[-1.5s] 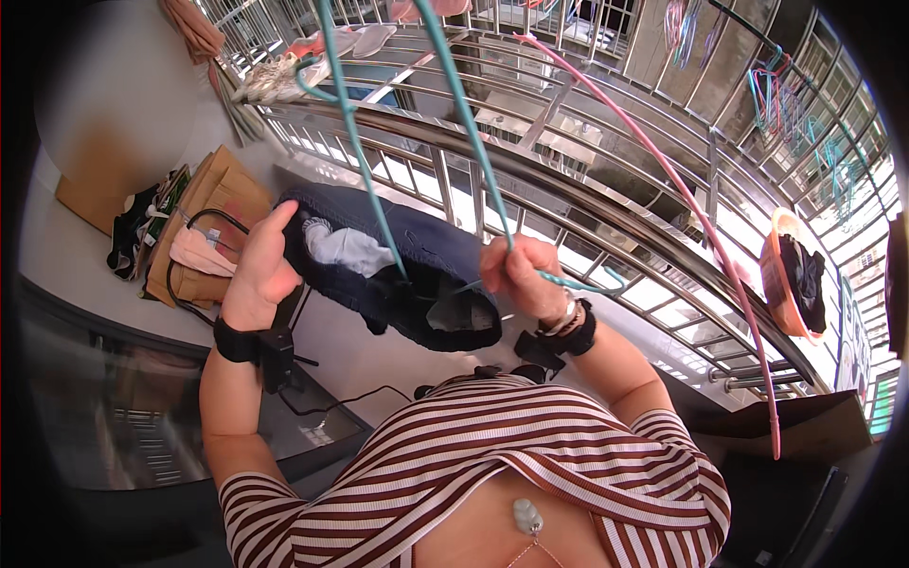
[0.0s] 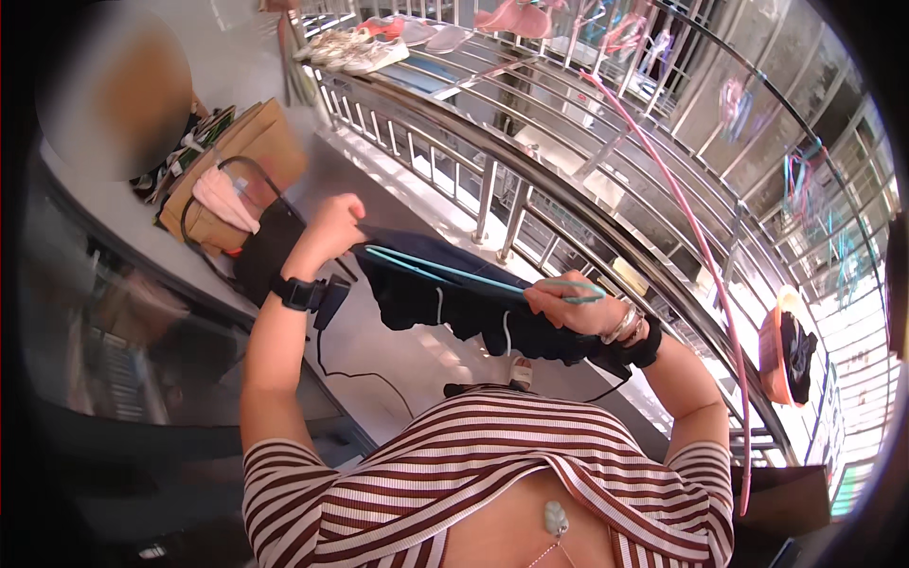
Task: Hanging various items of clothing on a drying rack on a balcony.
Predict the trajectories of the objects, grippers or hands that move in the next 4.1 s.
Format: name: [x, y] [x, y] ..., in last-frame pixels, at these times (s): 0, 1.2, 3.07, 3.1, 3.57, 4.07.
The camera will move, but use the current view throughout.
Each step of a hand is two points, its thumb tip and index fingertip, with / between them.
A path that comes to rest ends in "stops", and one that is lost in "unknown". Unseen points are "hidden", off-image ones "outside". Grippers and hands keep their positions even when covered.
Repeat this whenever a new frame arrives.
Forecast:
dark navy drawstring shorts: [469, 301] [468, 307] [469, 313] [471, 315] [497, 318] [469, 315]
teal wire hanger: [476, 278] [477, 278] [442, 254] [442, 254] [476, 301] [442, 274]
pink forked clothes pole: [703, 248] [703, 248] [703, 248] [703, 248] [703, 248] [725, 276]
left hand: [357, 236]/[357, 218] [429, 265]/[419, 248] [359, 266]/[350, 262] [361, 265]/[352, 261] [430, 301]/[408, 301] [397, 277]/[377, 283]
right hand: [530, 297]/[541, 314] [497, 284]/[505, 284] [555, 287]/[562, 279] [555, 287]/[563, 279] [583, 331]/[592, 316] [721, 343]/[740, 338]

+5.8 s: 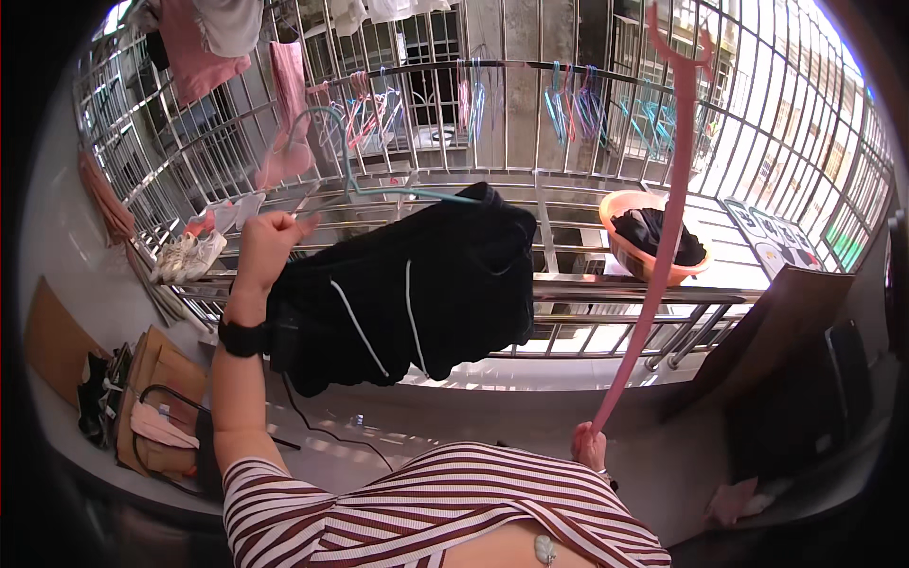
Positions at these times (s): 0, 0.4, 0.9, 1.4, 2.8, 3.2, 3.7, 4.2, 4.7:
dark navy drawstring shorts: [405, 291] [465, 204] [520, 188] [570, 101] hidden hidden outside outside hidden
teal wire hanger: [366, 190] [448, 64] [521, 26] outside hidden hidden hidden hidden hidden
pink forked clothes pole: [670, 234] [557, 236] [576, 240] [602, 183] [633, 90] [605, 87] [603, 104] [617, 181] [503, 243]
left hand: [314, 221]/[293, 244] [392, 90]/[360, 117] [472, 42]/[432, 65] [598, 171]/[576, 129] [664, 73]/[622, 32] [633, 53]/[603, 22] [631, 66]/[605, 33] [634, 133]/[614, 114] [569, 292]/[575, 302]
right hand: [580, 431]/[574, 435] [564, 441]/[571, 449] [579, 428]/[588, 438] [590, 392]/[597, 402] [629, 230]/[637, 246] [612, 210]/[621, 219] [604, 219]/[613, 226] [603, 324]/[607, 332] [593, 458]/[601, 460]

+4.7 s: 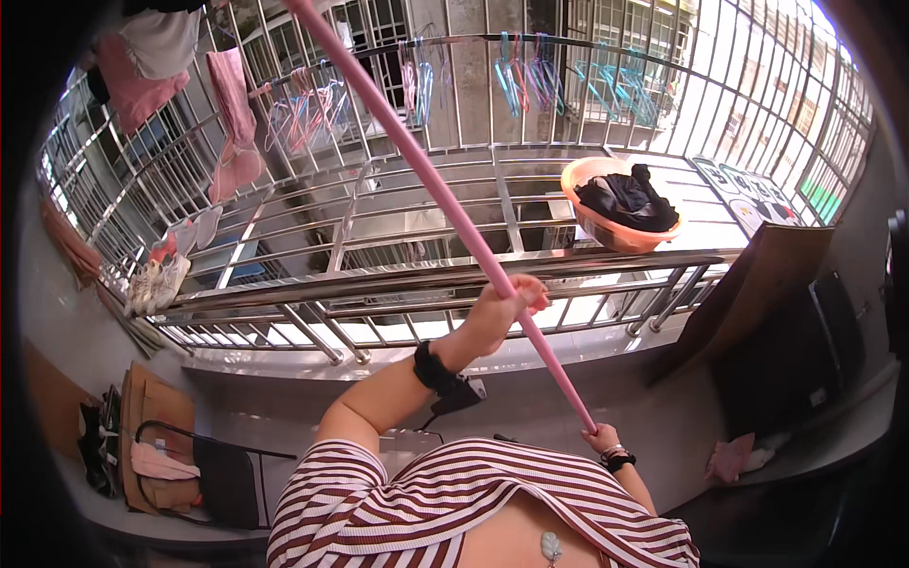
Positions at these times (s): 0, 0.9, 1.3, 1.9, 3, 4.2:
pink forked clothes pole: [462, 227] [447, 234] [410, 216] [422, 218] [395, 232] [395, 232]
black T-shirt: [628, 199] [628, 199] [628, 199] [628, 199] [632, 200] [626, 148]
left hand: [532, 278]/[541, 287] [335, 295]/[338, 296] [289, 309]/[292, 311] [307, 291]/[308, 289] [398, 256]/[397, 249] [433, 261]/[430, 243]
right hand: [583, 434]/[592, 435] [534, 280]/[543, 276] [475, 251]/[485, 250] [468, 252]/[474, 238] [627, 222]/[629, 200] [680, 138]/[656, 116]

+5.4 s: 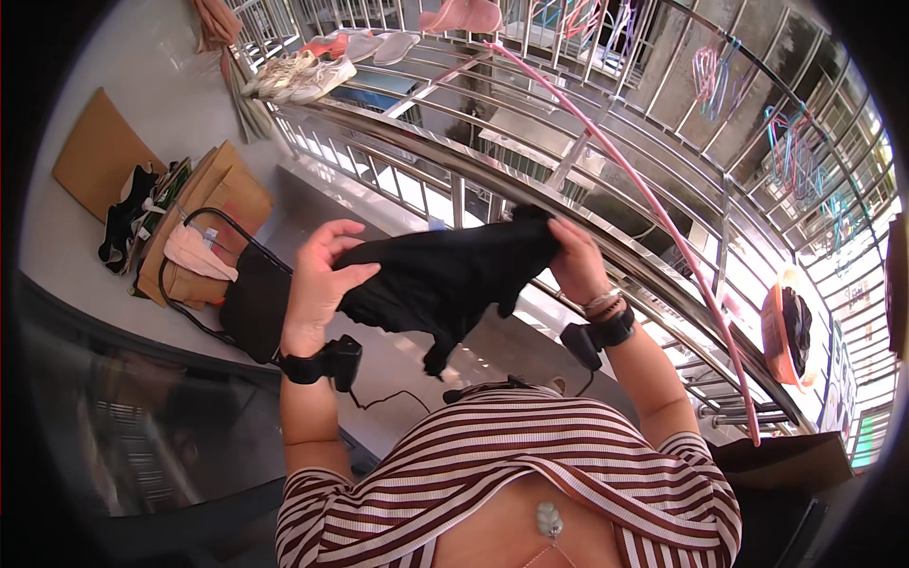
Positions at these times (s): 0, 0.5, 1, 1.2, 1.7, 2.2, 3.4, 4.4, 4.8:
black T-shirt: [447, 281] [493, 267] [461, 335] [468, 341] [450, 315] [441, 335] [394, 310] [326, 288] [326, 279]
left hand: [377, 271]/[367, 231] [386, 314]/[399, 286] [370, 286]/[369, 276] [399, 323]/[400, 324] [374, 298]/[362, 297] [381, 318]/[374, 320] [321, 357]/[325, 350] [286, 292]/[294, 294] [290, 241]/[297, 245]
right hand: [551, 222]/[537, 218] [571, 241]/[545, 220] [526, 319]/[514, 296] [533, 312]/[529, 307] [533, 294]/[537, 281] [523, 293]/[534, 289] [456, 289]/[437, 284] [520, 5]/[535, 1] [545, 12]/[548, 14]

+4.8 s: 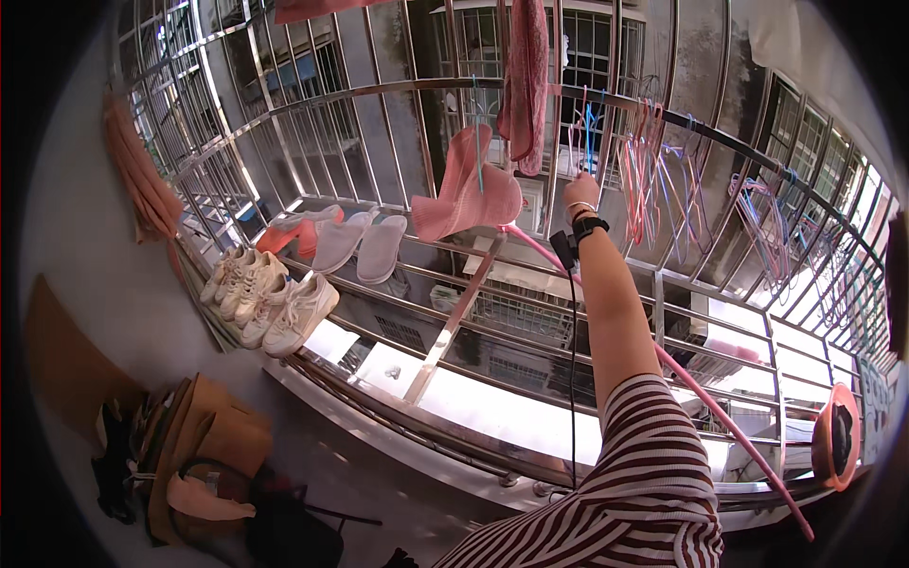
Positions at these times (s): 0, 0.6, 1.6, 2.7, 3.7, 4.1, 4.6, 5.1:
pink wire hanger: [575, 142] [595, 150] outside outside outside [735, 552] outside outside
left hand: [342, 565]/[346, 558] outside outside outside outside outside outside outside
right hand: [575, 179]/[578, 179] [600, 182]/[597, 182] outside outside outside [763, 539]/[766, 533] [767, 540]/[768, 534] [757, 558]/[760, 548]

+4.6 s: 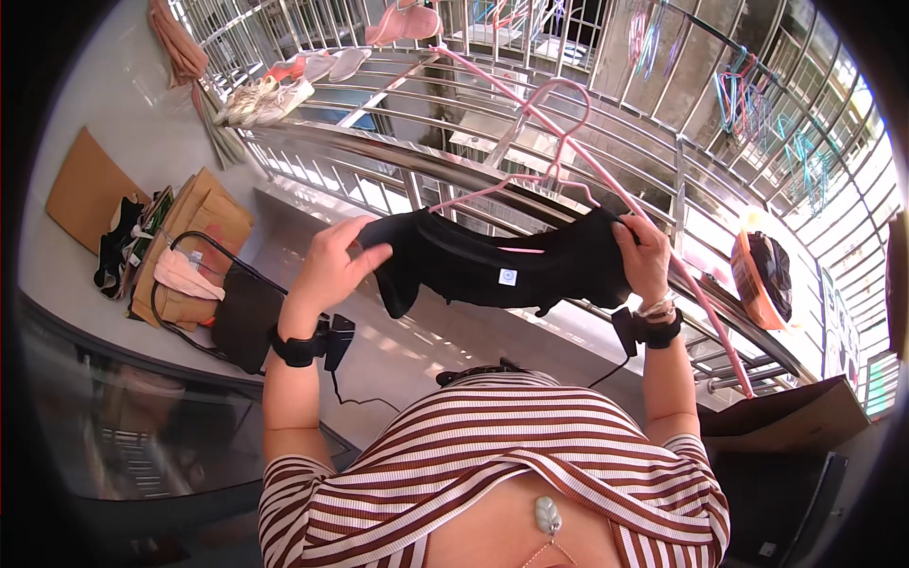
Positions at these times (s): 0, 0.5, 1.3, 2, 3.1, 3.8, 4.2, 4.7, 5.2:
pink forked clothes pole: [622, 192] [622, 192] [622, 192] [624, 204] [483, 111] [562, 68] [539, 112] [695, 141] [881, 251]
black T-shirt: [497, 270] [485, 289] [440, 299] [433, 253] [373, 238] [362, 120] [498, 12] [698, 127] [865, 141]
pink wire hanger: [547, 180] [505, 181] [419, 238] [385, 144] [336, 121] outside hidden hidden hidden
left hand: [383, 255]/[371, 227] [399, 215]/[389, 210] [349, 276]/[344, 274] [303, 202]/[293, 207] [260, 186]/[254, 189] [234, 68]/[235, 84] outside outside [700, 42]/outside
right hand: [616, 227]/[619, 224] [596, 229]/[600, 220] [548, 266]/[547, 255] [668, 297]/[675, 306] [576, 399]/[582, 400] [573, 354]/[582, 367] [586, 382]/[589, 396] [601, 412]/[599, 424] [775, 379]/[751, 384]

